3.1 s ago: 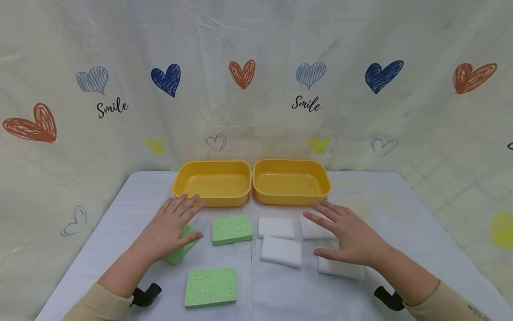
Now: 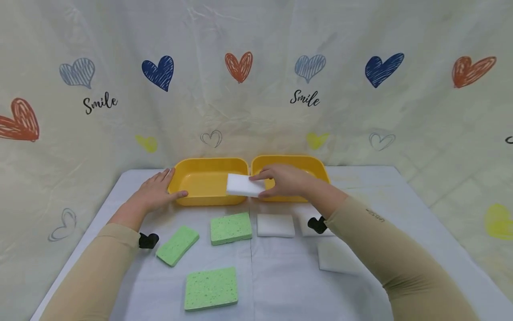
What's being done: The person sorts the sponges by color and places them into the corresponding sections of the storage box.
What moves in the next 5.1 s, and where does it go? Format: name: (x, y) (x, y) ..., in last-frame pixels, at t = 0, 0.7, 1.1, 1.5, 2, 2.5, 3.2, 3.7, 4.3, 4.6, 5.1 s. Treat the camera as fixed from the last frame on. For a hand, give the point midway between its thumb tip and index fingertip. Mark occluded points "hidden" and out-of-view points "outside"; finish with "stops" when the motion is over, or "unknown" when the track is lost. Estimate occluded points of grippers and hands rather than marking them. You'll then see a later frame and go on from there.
white sponge: (245, 185) (202, 183) (195, 185) stops
white sponge: (276, 226) (276, 226) (276, 226) (276, 226) (276, 226) (276, 226) (276, 226) (279, 226) (277, 228) (278, 224) (276, 207)
right hand: (262, 190) (215, 186) (208, 187) (204, 187) (212, 179) (242, 184) (288, 216) (293, 229) (293, 231) (294, 227) (295, 212)

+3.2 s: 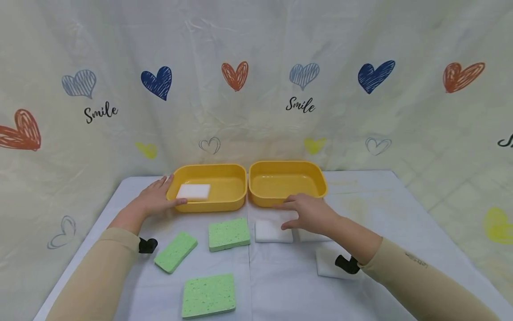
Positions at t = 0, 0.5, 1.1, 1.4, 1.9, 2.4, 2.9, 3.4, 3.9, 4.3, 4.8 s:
white sponge: (273, 231) (274, 230) (273, 231) (273, 227) (271, 211) (250, 191) (229, 186) (225, 190) stops
right hand: (285, 220) (290, 233) (290, 236) (291, 232) (291, 216) (268, 195) (246, 188) (240, 192) (240, 190) (246, 185) (278, 193)

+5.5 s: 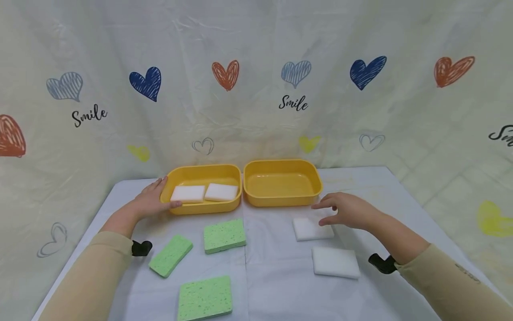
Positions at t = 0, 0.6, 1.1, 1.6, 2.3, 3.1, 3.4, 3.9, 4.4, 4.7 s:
white sponge: (313, 228) (312, 228) (312, 225) (296, 207) (232, 185) (188, 184) stops
right hand: (323, 218) (326, 230) (327, 226) (314, 210) (248, 187) (202, 187) (197, 187) (196, 187) (205, 179) (215, 178)

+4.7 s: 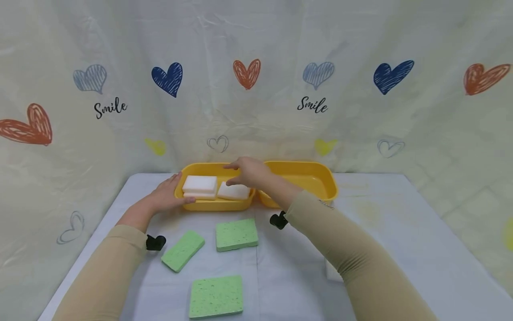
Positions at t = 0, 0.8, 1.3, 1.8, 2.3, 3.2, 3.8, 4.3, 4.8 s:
white sponge: (333, 271) (333, 271) (333, 271) (356, 273) (353, 265) (299, 206) (242, 181) (230, 180) (232, 185)
right hand: (231, 177) (283, 206) (327, 237) (353, 268) (353, 268) (303, 210) (248, 185) (237, 184) (240, 188)

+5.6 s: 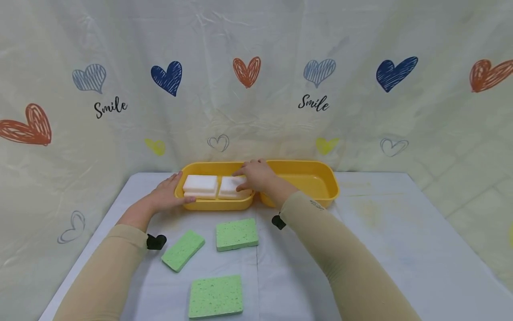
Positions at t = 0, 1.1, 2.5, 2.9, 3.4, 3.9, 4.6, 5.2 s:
right hand: (241, 184) (282, 178) (335, 184) stops

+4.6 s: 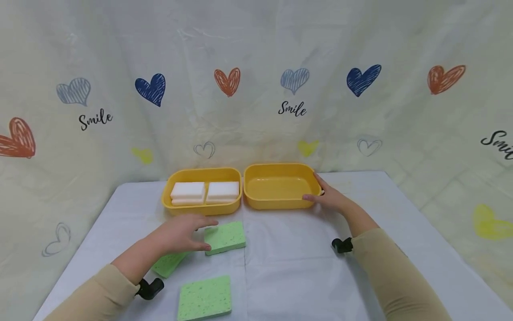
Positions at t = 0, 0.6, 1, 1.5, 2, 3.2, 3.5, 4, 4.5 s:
green sponge: (225, 237) (225, 238) (228, 231) (242, 207) (263, 186) stops
left hand: (221, 237) (223, 244) (227, 235) (240, 212) (261, 189) (268, 188) (265, 186) (239, 191) (198, 219)

